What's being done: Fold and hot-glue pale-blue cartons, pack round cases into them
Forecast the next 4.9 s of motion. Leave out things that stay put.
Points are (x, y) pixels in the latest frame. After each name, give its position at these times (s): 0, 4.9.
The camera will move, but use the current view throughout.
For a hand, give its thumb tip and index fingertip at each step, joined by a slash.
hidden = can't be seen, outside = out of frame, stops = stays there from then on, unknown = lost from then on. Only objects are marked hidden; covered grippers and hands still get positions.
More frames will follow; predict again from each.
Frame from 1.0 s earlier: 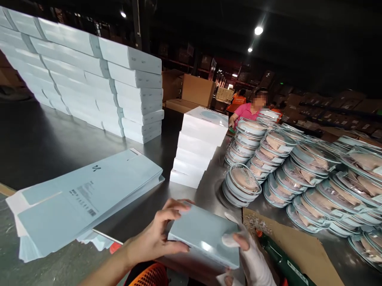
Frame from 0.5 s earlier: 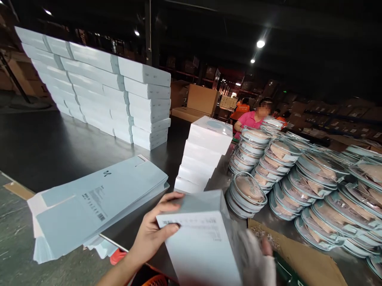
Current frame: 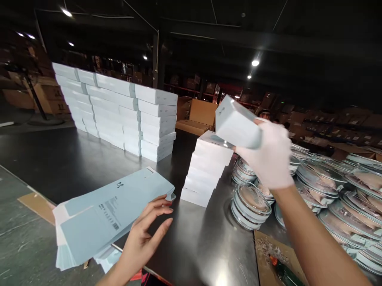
pale-blue carton: (238, 125) (220, 139)
pale-blue carton: (113, 208) outside
green hot glue gun: (289, 275) outside
left hand: (169, 217)/(173, 215) outside/(198, 285)
right hand: (236, 150)/(251, 128) outside

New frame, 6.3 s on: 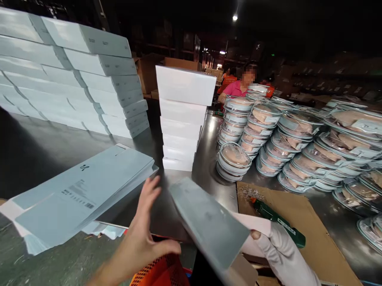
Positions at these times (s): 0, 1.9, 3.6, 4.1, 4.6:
pale-blue carton: (212, 230) (206, 205) (217, 194) (210, 198) (206, 199)
green hot glue gun: (278, 221) (278, 221) hidden (286, 220) (274, 219)
left hand: (181, 236)/(169, 194) (178, 194)/(185, 190) (209, 211)/(213, 193) (200, 204)/(204, 187) (191, 213)/(198, 192)
right hand: (246, 235)/(230, 228) (227, 212)/(228, 192) unknown

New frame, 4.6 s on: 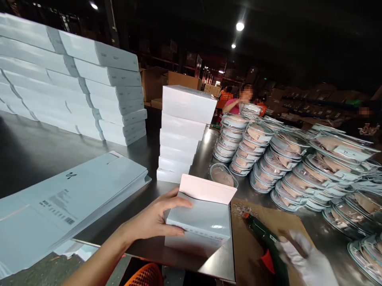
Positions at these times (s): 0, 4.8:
pale-blue carton: (200, 218) (154, 68)
pale-blue carton: (66, 199) (76, 194)
left hand: (183, 235)/(192, 210) (82, 162)/(63, 167)
right hand: (267, 236)/(269, 212) (220, 179)/(221, 172)

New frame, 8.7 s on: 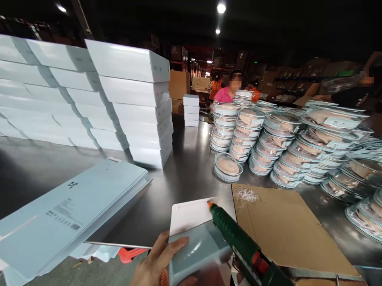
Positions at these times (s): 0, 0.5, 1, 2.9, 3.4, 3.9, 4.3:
pale-blue carton: hidden (194, 251) (198, 259) (165, 211) (199, 214) (196, 211) (197, 211)
green hot glue gun: hidden (272, 216) (262, 212) stops
round clear case with pale-blue rim: (228, 165) (228, 165) (228, 165) (244, 149) (210, 182) (197, 198) hidden

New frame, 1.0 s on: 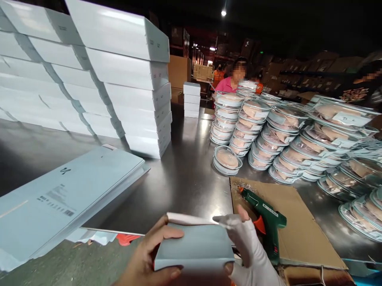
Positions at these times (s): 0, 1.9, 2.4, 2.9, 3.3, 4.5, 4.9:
pale-blue carton: (194, 250) (161, 202) (196, 207) (193, 203) (195, 203) (202, 194) (197, 195)
green hot glue gun: (264, 213) (264, 213) (264, 213) (264, 213) (264, 213) (215, 200) (252, 203)
round clear case with pale-blue rim: (227, 158) (245, 142) (207, 172) (193, 190) hidden hidden hidden
left hand: (182, 265)/(181, 238) (137, 214)/(148, 204) (169, 208)/(181, 182) (160, 212)/(177, 198) (171, 210)/(179, 194) (195, 205)/(197, 185) (188, 201)/(190, 183)
right hand: (229, 261)/(231, 206) (255, 141)/(252, 139) (229, 141)/(233, 143) unknown

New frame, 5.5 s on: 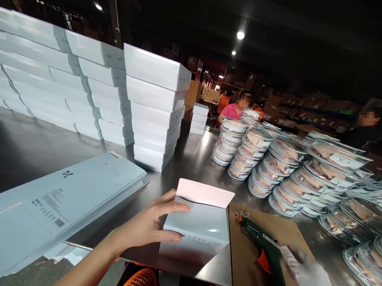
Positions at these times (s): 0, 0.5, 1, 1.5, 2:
pale-blue carton: (198, 224) (196, 226) (186, 221) (195, 183) (179, 159)
left hand: (179, 238)/(190, 213) (180, 234)/(188, 220) (171, 205)/(176, 197) (126, 191)/(127, 186) (77, 163)/(58, 168)
right hand: (268, 236)/(270, 229) (216, 249)/(216, 223) (220, 239)/(238, 210) (197, 206)/(194, 189) (177, 174)/(180, 163)

